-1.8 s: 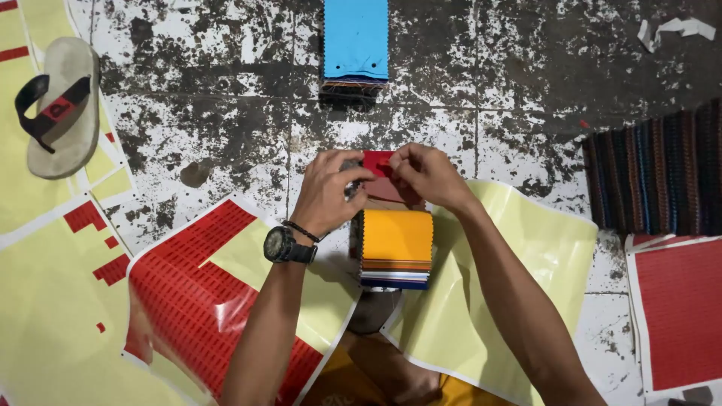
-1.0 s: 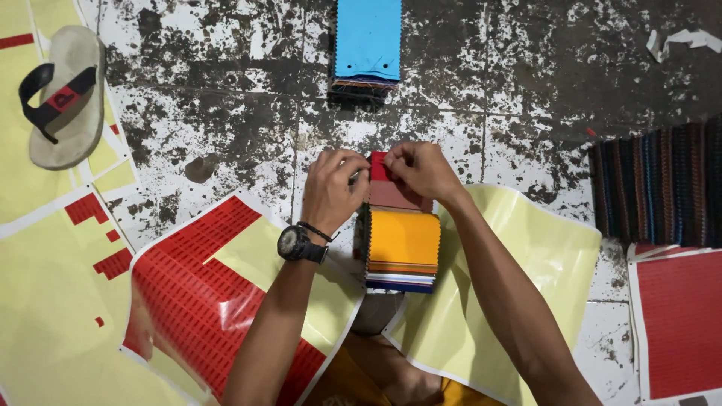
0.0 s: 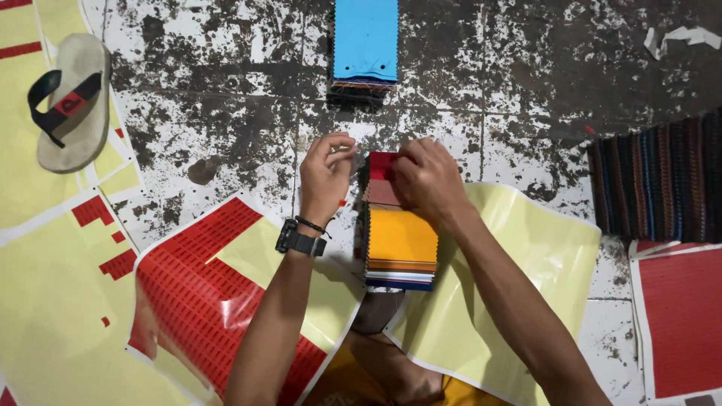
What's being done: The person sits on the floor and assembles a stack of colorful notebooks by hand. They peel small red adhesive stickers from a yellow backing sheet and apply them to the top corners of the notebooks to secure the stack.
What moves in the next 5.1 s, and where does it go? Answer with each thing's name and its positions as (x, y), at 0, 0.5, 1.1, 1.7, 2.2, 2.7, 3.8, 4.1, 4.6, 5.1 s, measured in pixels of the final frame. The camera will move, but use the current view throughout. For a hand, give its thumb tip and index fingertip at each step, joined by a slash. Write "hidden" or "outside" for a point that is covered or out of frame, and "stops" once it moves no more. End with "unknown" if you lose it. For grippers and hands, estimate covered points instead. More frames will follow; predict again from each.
small red sticker: hidden (376, 176) (375, 156) hidden hidden hidden hidden hidden hidden hidden
small red sticker: (342, 203) (346, 208) (346, 206) (346, 203) (371, 197) (383, 168) hidden hidden hidden hidden
left hand: (344, 162)/(354, 143) (361, 169)/(372, 143) (358, 170)/(373, 163) (349, 168)/(362, 153) (372, 141)/(387, 143) (346, 146)/(353, 138) (360, 161)/(371, 152) (373, 154)/(380, 174) (369, 145)/(372, 168) (385, 164)/(389, 172)
right hand: (393, 172)/(396, 171) (387, 186)/(384, 183) (387, 172)/(388, 169) (394, 158)/(403, 166) (384, 199)/(379, 195) (396, 174)/(392, 178) (408, 179)/(414, 177) (404, 212)/(394, 186) (399, 200)/(395, 163) (400, 273)/(397, 250)

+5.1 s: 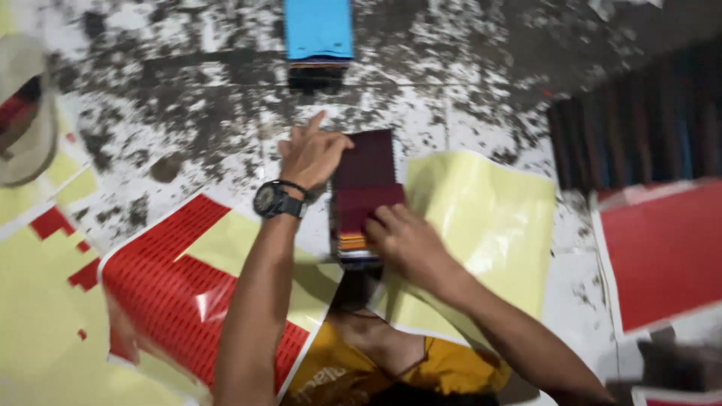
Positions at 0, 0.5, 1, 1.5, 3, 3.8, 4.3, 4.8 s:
nearly empty yellow backing sheet: (474, 248) (474, 248) (477, 238) (461, 257) stops
left hand: (344, 141)/(351, 149) (395, 185)/(395, 167) (546, 306)/(562, 282) (534, 309)/(546, 282) (542, 232)/(547, 231) (309, 150)/(318, 141) (325, 154)/(323, 145) (324, 155)/(329, 148)
right hand: (371, 246)/(366, 225) (398, 319)/(399, 303) (637, 351)/(609, 346) (611, 321)/(619, 312) (526, 276)/(532, 265) (342, 142)/(333, 141) (345, 142)/(339, 143) (340, 146)/(341, 140)

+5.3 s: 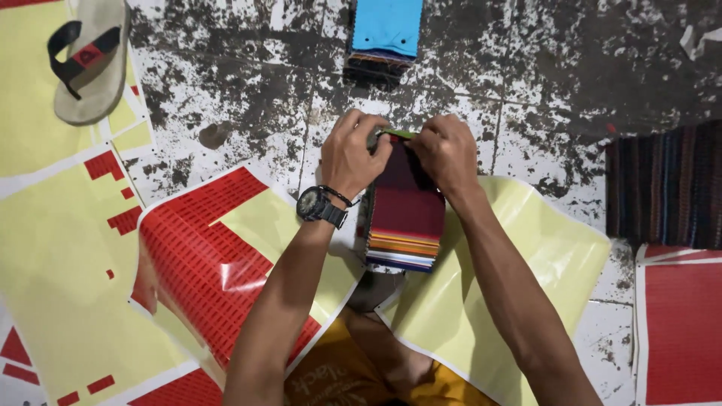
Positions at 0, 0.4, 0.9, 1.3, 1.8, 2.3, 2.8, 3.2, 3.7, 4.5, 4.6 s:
nearly empty yellow backing sheet: (496, 284) (496, 284) (496, 284) (503, 299) (484, 318) (480, 311) (487, 315) (483, 315) (492, 319) stops
small red sticker: hidden hidden hidden hidden hidden (584, 287) (589, 281) (603, 279) (611, 274) (586, 270) (587, 272)
left hand: (382, 134)/(386, 125) (392, 121)/(401, 145) (412, 190)/(410, 144) (540, 262)/(568, 246) (579, 322)/(596, 298) (582, 308)/(590, 288) (583, 292)/(587, 284) (598, 300)/(602, 277) (611, 305)/(608, 271) (585, 297)/(583, 269) (587, 299)/(585, 271)
right hand: (411, 136)/(422, 142) (419, 164)/(421, 164) (410, 260)/(414, 232) (558, 314)/(577, 303) (614, 323)/(612, 312) (581, 295)/(584, 291) (590, 285)/(593, 283) (584, 286)/(592, 287) (586, 294)/(594, 293) (588, 284)/(590, 282) (589, 282)/(590, 281)

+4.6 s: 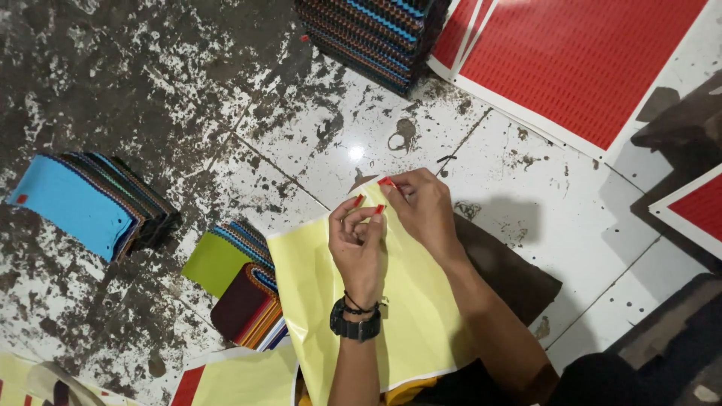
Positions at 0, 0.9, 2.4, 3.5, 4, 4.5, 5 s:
nearly empty yellow backing sheet: (373, 288) (371, 286) (376, 291) (362, 268) stops
small red sticker: hidden (387, 180) hidden (187, 318) (178, 279) hidden hidden
small red sticker: (386, 182) hidden (372, 202) hidden hidden hidden hidden
small red sticker: (379, 210) hidden (351, 187) hidden hidden hidden hidden
small red sticker: (358, 201) hidden (345, 189) hidden hidden hidden hidden
left hand: (380, 216)/(358, 200) (379, 213)/(350, 184) (378, 216)/(344, 190) (167, 372)/(149, 346) (176, 297)/(178, 290) (186, 292)/(182, 279) (173, 303)/(149, 290)
right hand: (384, 190)/(392, 180) (389, 193)/(391, 185) (388, 190)/(390, 180) (191, 319)/(195, 310) (186, 283)/(192, 280) (194, 263)/(182, 259) (202, 273)/(200, 273)

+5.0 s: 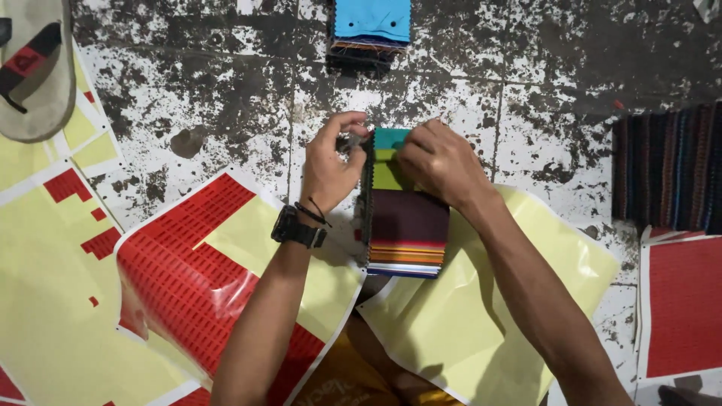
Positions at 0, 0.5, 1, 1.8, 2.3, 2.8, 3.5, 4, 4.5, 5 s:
small red sticker: hidden hidden hidden hidden hidden hidden hidden (343, 138) (383, 152) (386, 139)
left hand: (356, 150)/(366, 118) (367, 151)/(383, 120) (353, 145)/(368, 135) (352, 150)/(369, 133) (362, 150)/(376, 128) (358, 149)/(372, 136) (350, 154)/(369, 139) (343, 144)/(355, 119) (370, 152)/(380, 128) (355, 148)/(370, 134)
right hand: (402, 157)/(404, 157) (398, 149)/(397, 147) (396, 144)/(394, 146) (400, 137)/(400, 138) (394, 156)/(391, 152) (394, 144)/(395, 144) (399, 135)/(402, 137) (404, 145)/(411, 156) (399, 167)/(396, 159) (397, 142)/(395, 146)

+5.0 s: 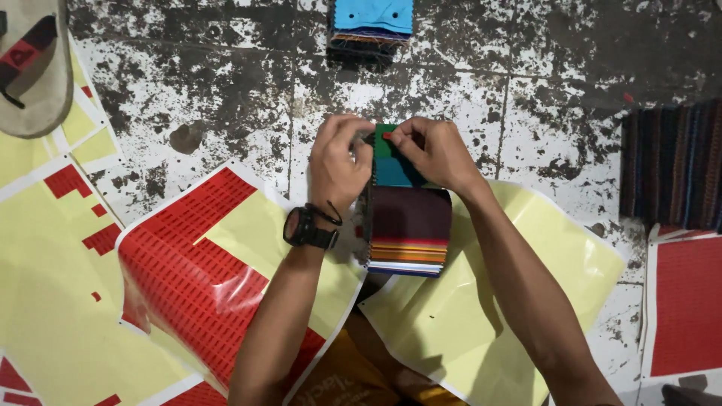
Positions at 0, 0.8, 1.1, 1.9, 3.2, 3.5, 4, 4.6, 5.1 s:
nearly empty yellow backing sheet: (494, 293) (494, 293) (494, 293) (494, 293) (589, 349) (677, 380) (654, 399) outside outside
left hand: (356, 145)/(371, 131) (362, 145)/(374, 135) (358, 149)/(368, 141) (386, 170)/(398, 164) (475, 387)/(470, 347) outside/(598, 376) outside outside/(562, 394) (240, 361)/(211, 335)
right hand: (398, 139)/(396, 142) (408, 133)/(409, 131) (408, 133)/(410, 130) (401, 187)/(414, 199) (695, 311)/(686, 314) outside outside (536, 333)/(542, 306) (254, 341)/(261, 307)

